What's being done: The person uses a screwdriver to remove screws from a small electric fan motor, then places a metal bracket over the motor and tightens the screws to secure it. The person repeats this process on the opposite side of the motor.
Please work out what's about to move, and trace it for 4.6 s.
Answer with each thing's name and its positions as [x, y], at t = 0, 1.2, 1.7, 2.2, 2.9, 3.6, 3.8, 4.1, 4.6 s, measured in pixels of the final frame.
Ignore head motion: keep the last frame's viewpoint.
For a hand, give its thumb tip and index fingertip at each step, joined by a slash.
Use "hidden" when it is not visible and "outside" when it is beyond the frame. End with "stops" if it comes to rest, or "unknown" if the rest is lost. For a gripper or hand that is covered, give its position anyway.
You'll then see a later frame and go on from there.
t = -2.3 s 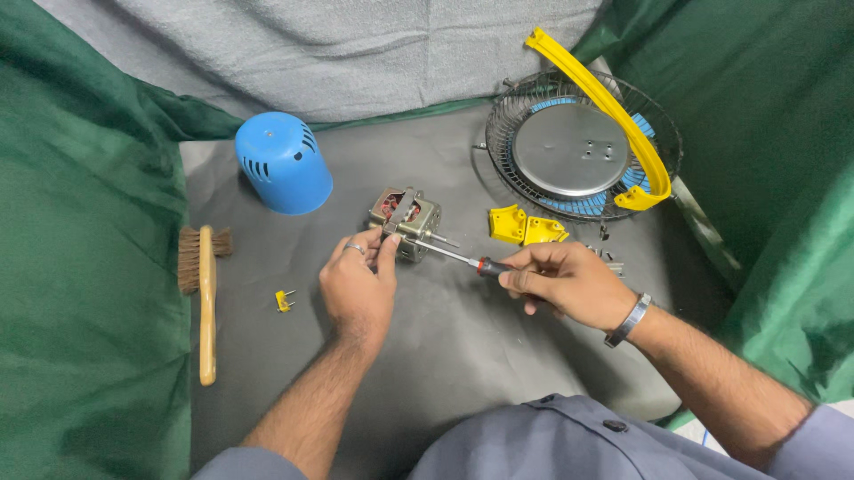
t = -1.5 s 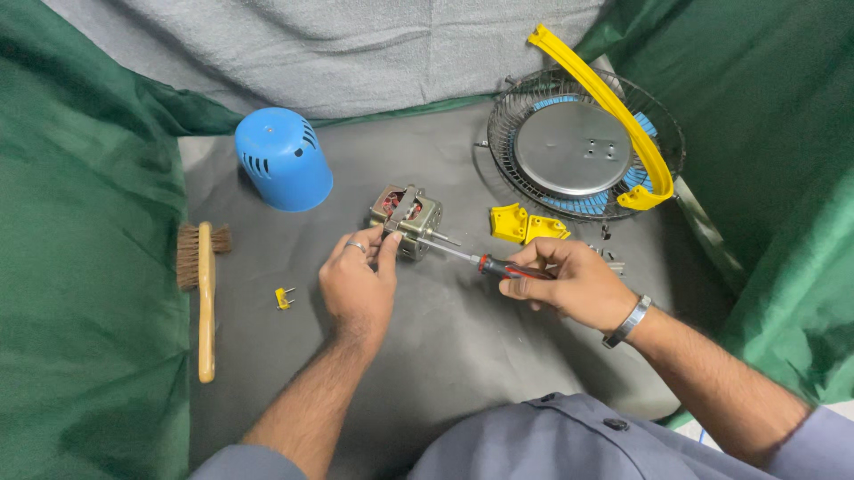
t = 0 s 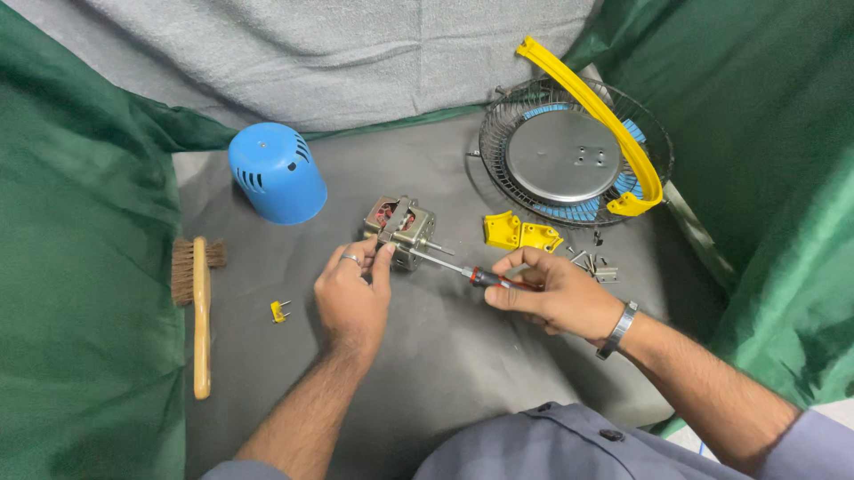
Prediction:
right hand: [498, 298]/[500, 283] [501, 279]/[497, 283] [504, 283]/[499, 280] [497, 302]/[502, 273] [506, 270]/[497, 275] [503, 299]/[505, 273] [504, 274]/[502, 284] [504, 290]/[511, 276] [500, 276]/[506, 281]

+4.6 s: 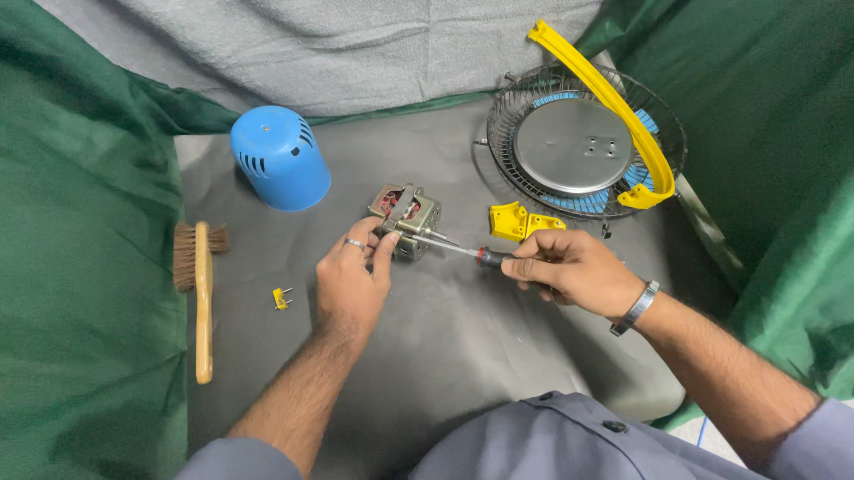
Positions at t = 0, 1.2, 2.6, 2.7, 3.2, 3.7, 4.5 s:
right hand: [507, 267]/[513, 272] [513, 285]/[519, 264] [508, 278]/[505, 274] [505, 272]/[502, 272] [502, 296]/[506, 266] [504, 296]/[514, 268] [505, 285]/[511, 271]

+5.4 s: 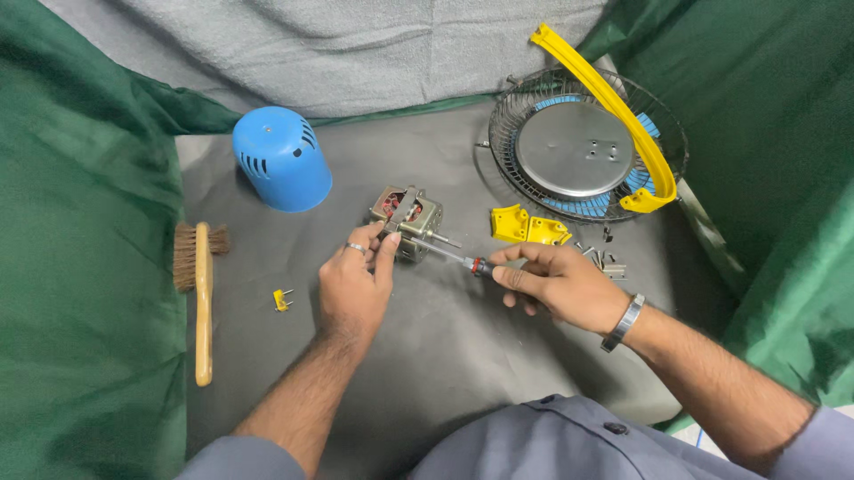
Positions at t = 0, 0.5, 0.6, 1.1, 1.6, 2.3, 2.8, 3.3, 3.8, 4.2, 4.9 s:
right hand: [498, 280]/[493, 271] [502, 279]/[502, 267] [498, 298]/[505, 267] [498, 299]/[499, 272] [507, 266]/[501, 271] [512, 296]/[503, 275] [511, 259]/[506, 280] [506, 277]/[497, 264] [502, 280]/[500, 255] [513, 284]/[510, 264] [514, 285]/[513, 268]

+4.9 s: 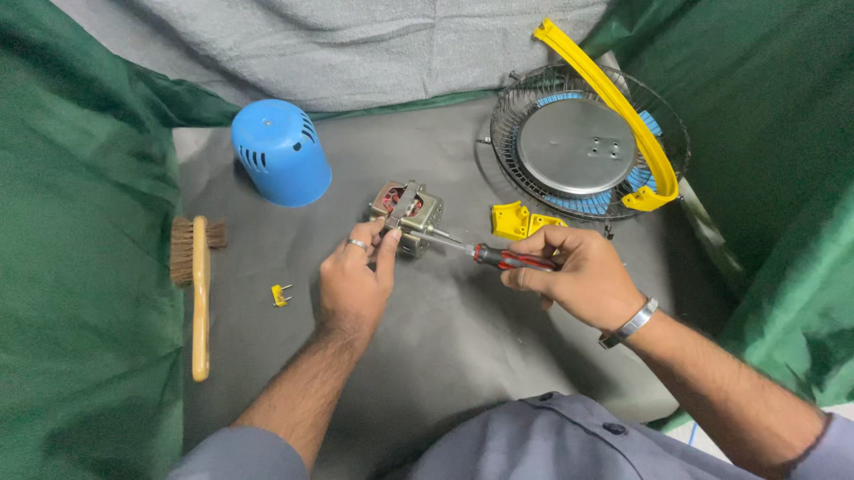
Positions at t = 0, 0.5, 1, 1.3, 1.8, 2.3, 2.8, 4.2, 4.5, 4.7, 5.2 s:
right hand: [515, 279]/[514, 263] [502, 283]/[499, 276] [506, 262]/[503, 273] [509, 275]/[509, 253] [510, 287]/[509, 267] [510, 291]/[490, 269] [513, 270]/[496, 263] [518, 277]/[515, 264] [510, 266]/[516, 248] [512, 264]/[508, 260] [513, 260]/[506, 272]

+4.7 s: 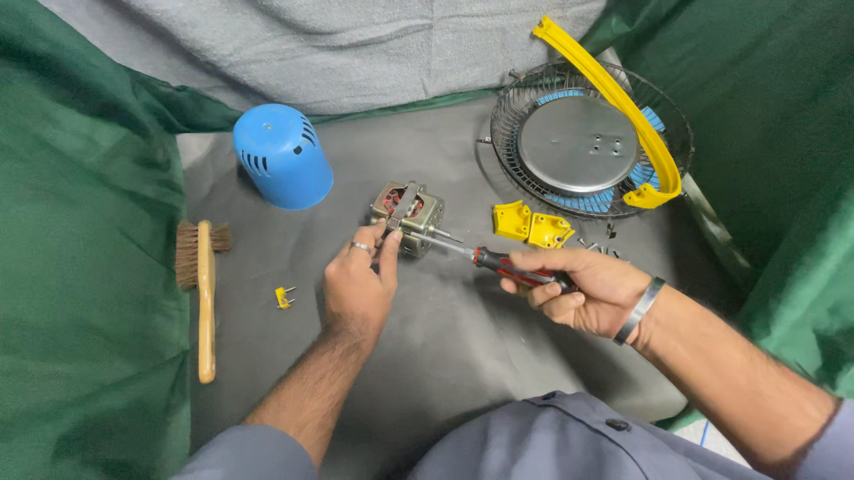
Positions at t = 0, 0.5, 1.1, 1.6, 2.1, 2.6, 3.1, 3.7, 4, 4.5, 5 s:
red and black screwdriver: [482, 257] [478, 262] [480, 260] [481, 256] [480, 258] [481, 262] [479, 264] [478, 267] [476, 262] [489, 261] [507, 251]
left hand: [393, 239]/[381, 229] [394, 238]/[380, 230] [393, 237]/[379, 230] [393, 238]/[379, 230] [393, 238]/[379, 233] [394, 239]/[381, 230] [394, 235]/[381, 230] [392, 239]/[379, 235] [390, 234]/[373, 231] [384, 221]/[383, 198] [399, 226]/[376, 183]
right hand: [513, 264]/[509, 259] [514, 259]/[507, 272] [510, 272]/[508, 264] [506, 278]/[503, 261] [504, 285]/[514, 264] [511, 289]/[510, 268] [508, 288]/[499, 278] [506, 265]/[504, 279] [500, 296]/[504, 276] [516, 282]/[520, 265] [538, 262]/[536, 248]

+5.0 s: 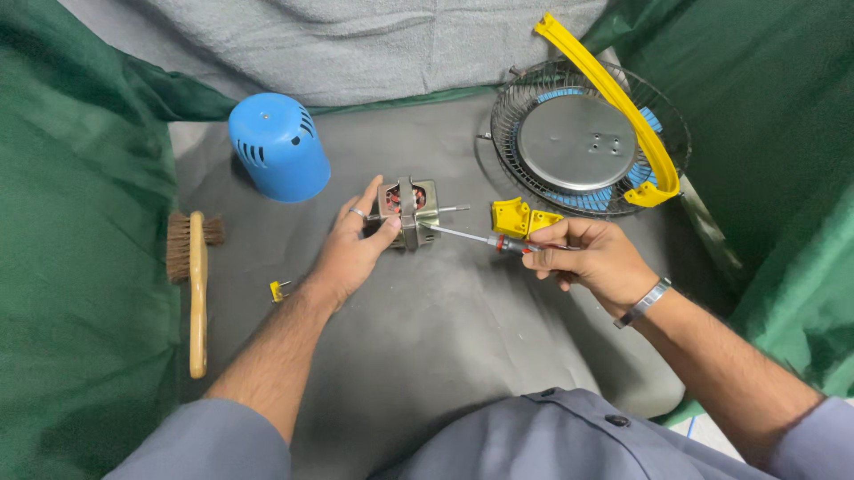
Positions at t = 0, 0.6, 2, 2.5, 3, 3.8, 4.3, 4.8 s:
red and black screwdriver: [506, 244] [500, 243] [491, 254] [487, 257] [484, 260] [487, 248] [485, 255] [514, 233]
left hand: [398, 218]/[375, 173] [388, 220]/[385, 171] [385, 210]/[386, 171] [385, 209]/[385, 172] stops
right hand: [537, 256]/[534, 242] [522, 267]/[522, 238] [510, 269]/[501, 257] [510, 263]/[497, 262] [506, 263]/[493, 265] [497, 264]/[494, 246] [507, 255]/[492, 262] [542, 241]/[528, 240]

